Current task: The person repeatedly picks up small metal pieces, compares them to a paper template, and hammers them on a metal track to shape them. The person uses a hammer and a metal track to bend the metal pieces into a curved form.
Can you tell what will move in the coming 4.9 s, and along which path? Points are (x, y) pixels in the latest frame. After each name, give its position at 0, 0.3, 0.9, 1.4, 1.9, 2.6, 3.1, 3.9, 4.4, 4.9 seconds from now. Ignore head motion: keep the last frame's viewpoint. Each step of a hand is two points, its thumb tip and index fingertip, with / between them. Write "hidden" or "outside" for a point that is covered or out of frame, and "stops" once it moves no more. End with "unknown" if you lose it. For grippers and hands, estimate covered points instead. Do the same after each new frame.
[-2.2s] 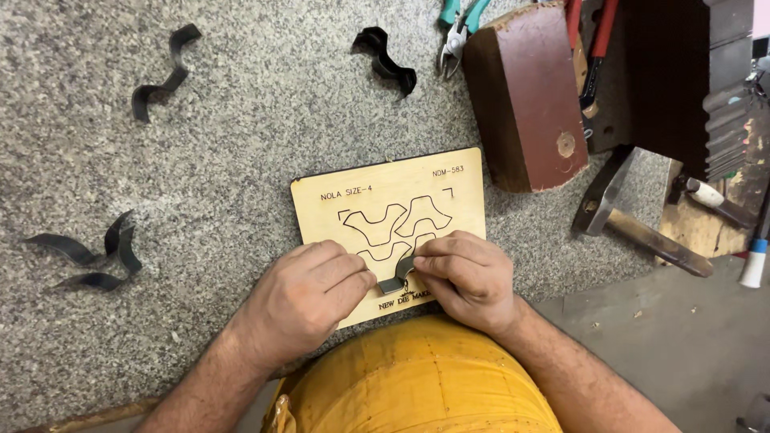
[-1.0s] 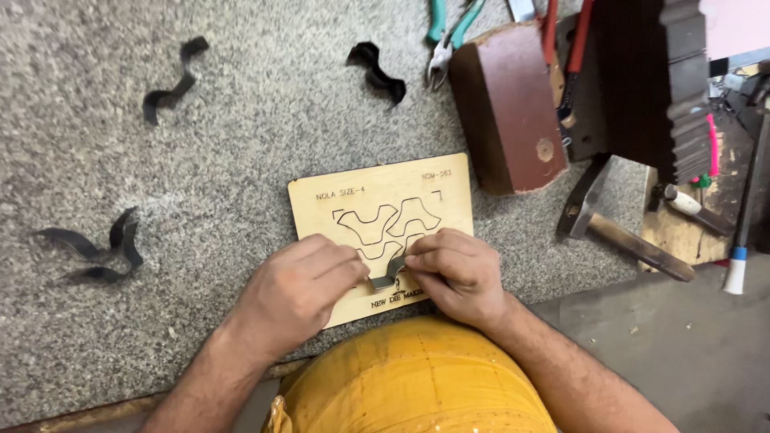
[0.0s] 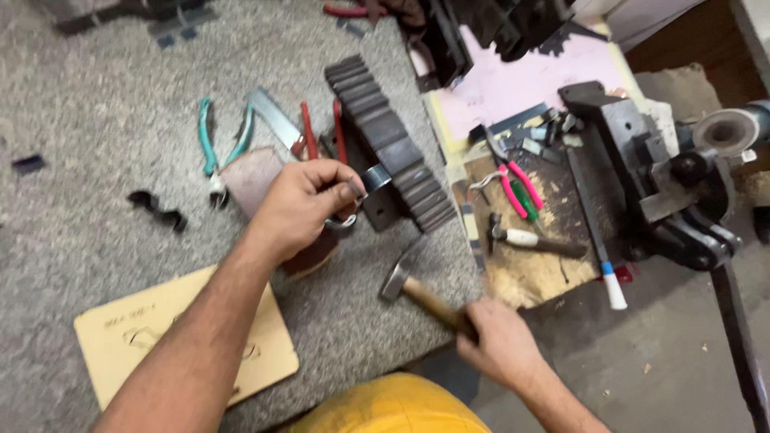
bent steel strip: (367, 184) (382, 164) (378, 164) (377, 168) (379, 169) (375, 166) (331, 219) (235, 402) (208, 366) (205, 358)
large wooden-handled hammer: (434, 304) (452, 336) (437, 187) (440, 175) (444, 172) (438, 171) (449, 330) (416, 306) stops
left hand: (356, 188)/(359, 193) (372, 167)/(373, 173) (367, 168)/(370, 172) (365, 172)/(370, 174) (364, 173)/(369, 176) (360, 174)/(364, 178) (305, 228)/(317, 235) (216, 406)/(212, 381) (180, 377)/(174, 370) (176, 371)/(168, 371)
right hand: (463, 339)/(468, 320) (483, 375)/(461, 343) (464, 226)/(447, 171) (459, 216)/(444, 155) (465, 215)/(450, 152) (464, 215)/(443, 158) (463, 366)/(458, 317) (254, 382)/(245, 378) (241, 342)/(227, 335) (242, 337)/(224, 330)

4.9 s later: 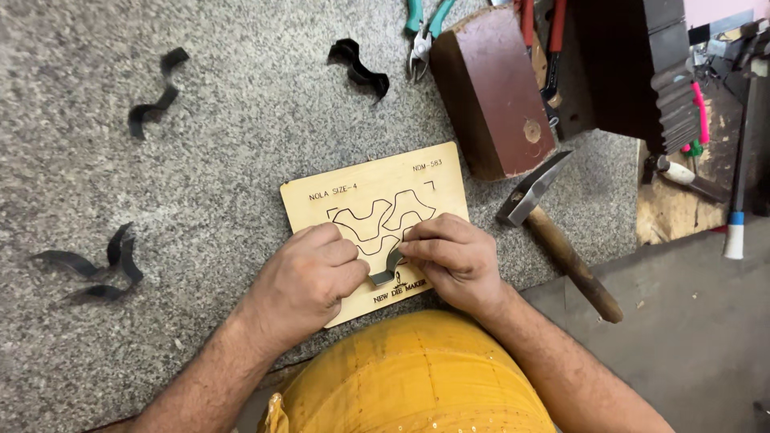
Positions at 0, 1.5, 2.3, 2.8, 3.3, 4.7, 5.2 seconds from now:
bent steel strip: (384, 275) (446, 279) (643, 117) (653, 77) (669, 68) (551, 144) (361, 278)
large wooden-handled hammer: (557, 247) (557, 247) (536, 250) (686, 233) (721, 193) (577, 278) (554, 240)
left hand: (353, 284)/(352, 283) (416, 300)/(398, 250) (636, 95)/(627, 88) (645, 55)/(652, 51) (664, 51)/(664, 57) (533, 139)/(529, 129) (339, 305)/(330, 294)
right hand: (413, 257)/(405, 249) (472, 286)/(488, 295) (557, 291)/(574, 275) (682, 277)/(711, 230) (713, 233)/outside (610, 305)/(639, 276) (568, 277)/(580, 256)

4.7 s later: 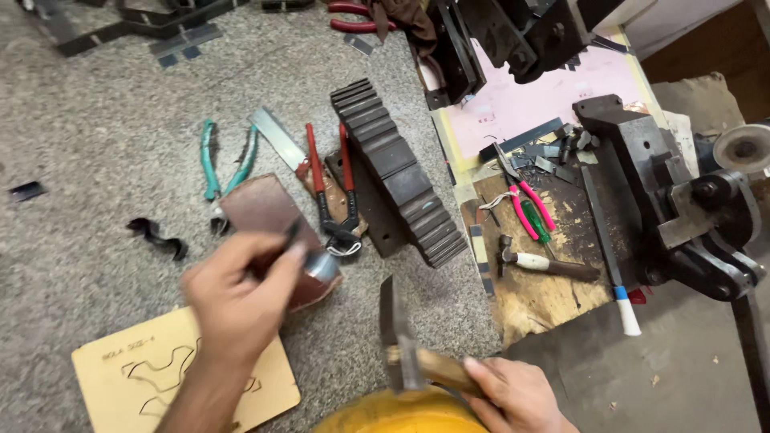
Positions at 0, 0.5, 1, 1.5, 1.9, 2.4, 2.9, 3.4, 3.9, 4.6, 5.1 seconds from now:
bent steel strip: (313, 255) (179, 403) (190, 412) (183, 406) (184, 401) (184, 396) (194, 397) (251, 390) (326, 373) (374, 191) (366, 199)
large wooden-handled hammer: (440, 368) (406, 331) (418, 326) (418, 326) (418, 326) (418, 326) (418, 326) (418, 326) (418, 326) (409, 370) (453, 231)
left hand: (292, 254)/(284, 248) outside/(147, 423) (164, 392)/(162, 391) (148, 412)/(141, 410) (148, 408)/(143, 406) (160, 397)/(148, 403) (157, 398)/(160, 395) (216, 432)/(211, 393) (326, 369)/(311, 394) (365, 190)/(355, 217) (361, 202)/(356, 227)
right hand: (468, 395)/(469, 360) (403, 371)/(397, 348) (211, 387)/(204, 376) (228, 381)/(206, 383) (230, 377)/(206, 374) (221, 367)/(209, 353) (224, 374)/(214, 363) (257, 392)/(251, 386) (349, 384)/(354, 388) (455, 404)/(458, 379) (467, 281)/(474, 224)

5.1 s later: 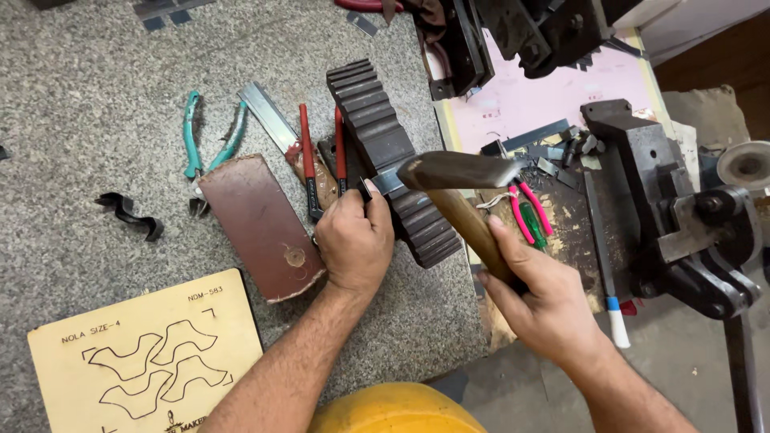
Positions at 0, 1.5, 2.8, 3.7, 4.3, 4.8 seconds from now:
bent steel strip: (379, 184) (376, 185) (176, 400) (182, 394) (173, 390) (172, 387)
large wooden-handled hammer: (472, 225) (460, 215) (440, 354) (425, 329) stops
left hand: (374, 187)/(366, 213) (372, 188)/(365, 216) (182, 396)/(198, 417) (161, 384)/(156, 380) (145, 393)/(128, 401) (138, 394)/(126, 399)
right hand: (483, 278)/(496, 218) (478, 280)/(481, 212) (441, 415)/(441, 390) (223, 387)/(224, 364) (209, 366)/(200, 352) (213, 361)/(202, 352)

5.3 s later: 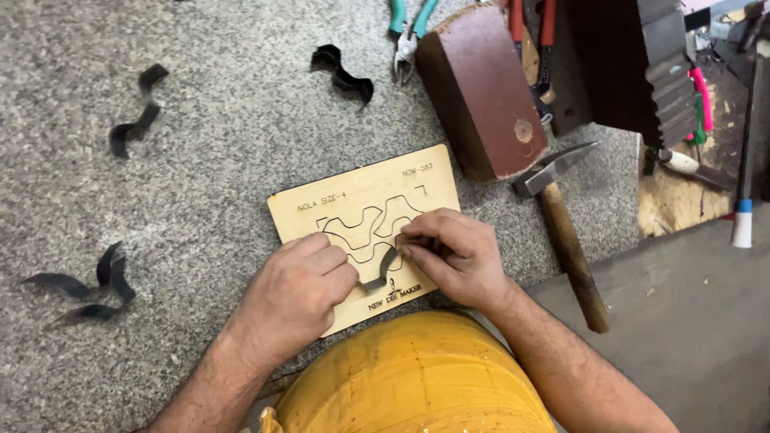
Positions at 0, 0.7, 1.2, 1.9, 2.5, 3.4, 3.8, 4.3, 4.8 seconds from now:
bent steel strip: (377, 281) (386, 290) (486, 294) (615, 203) (646, 142) (641, 135) stops
large wooden-handled hammer: (564, 236) (564, 236) (564, 236) (566, 247) (678, 248) (695, 232) (705, 254) (703, 239) (697, 237)
left hand: (346, 287)/(338, 290) (335, 292)/(357, 287) (486, 341)/(486, 294) (615, 229)/(615, 186) (644, 169)/(649, 122) (639, 158)/(652, 112) (631, 161)/(652, 113) (643, 156)/(655, 115) (639, 163)/(649, 115)
right hand: (405, 247)/(405, 232) (420, 259)/(421, 238) (502, 307)/(495, 303) (598, 293)/(606, 265) (659, 319)/(685, 273) (687, 304)/(754, 257) (691, 306)/(753, 263) (697, 303)/(753, 259) (688, 304)/(755, 259)

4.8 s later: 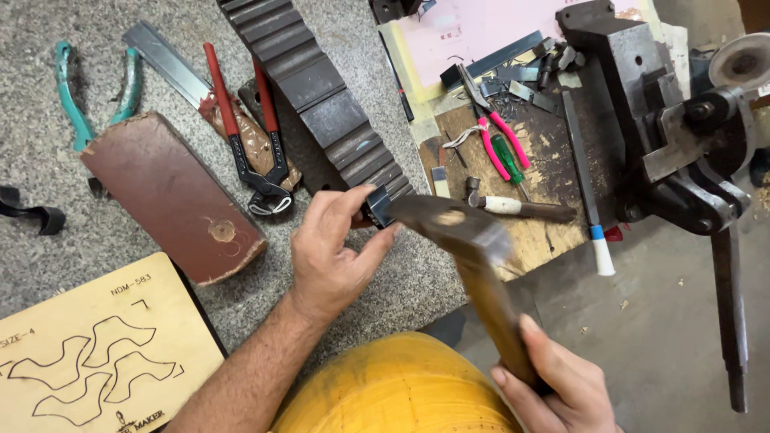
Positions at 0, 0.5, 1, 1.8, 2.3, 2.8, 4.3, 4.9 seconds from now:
bent steel strip: (379, 207) (378, 210) (379, 209) (211, 330) (95, 414) (94, 415) (104, 400) (106, 402)
large wooden-handled hammer: (487, 296) (499, 306) (490, 296) (446, 307) (409, 289) stops
left hand: (395, 230)/(372, 187) (396, 229)/(373, 190) (394, 229)/(374, 191) (209, 351)/(202, 304) outside/(52, 397) (62, 413)/(48, 415) (64, 406)/(46, 421) (62, 414)/(53, 413)
right hand: (500, 371)/(531, 319) (504, 371)/(536, 316) (503, 372)/(530, 316) (489, 353)/(486, 322) (386, 363)/(385, 332) (126, 383)/(108, 370) (155, 364)/(129, 351) (152, 368)/(130, 355)

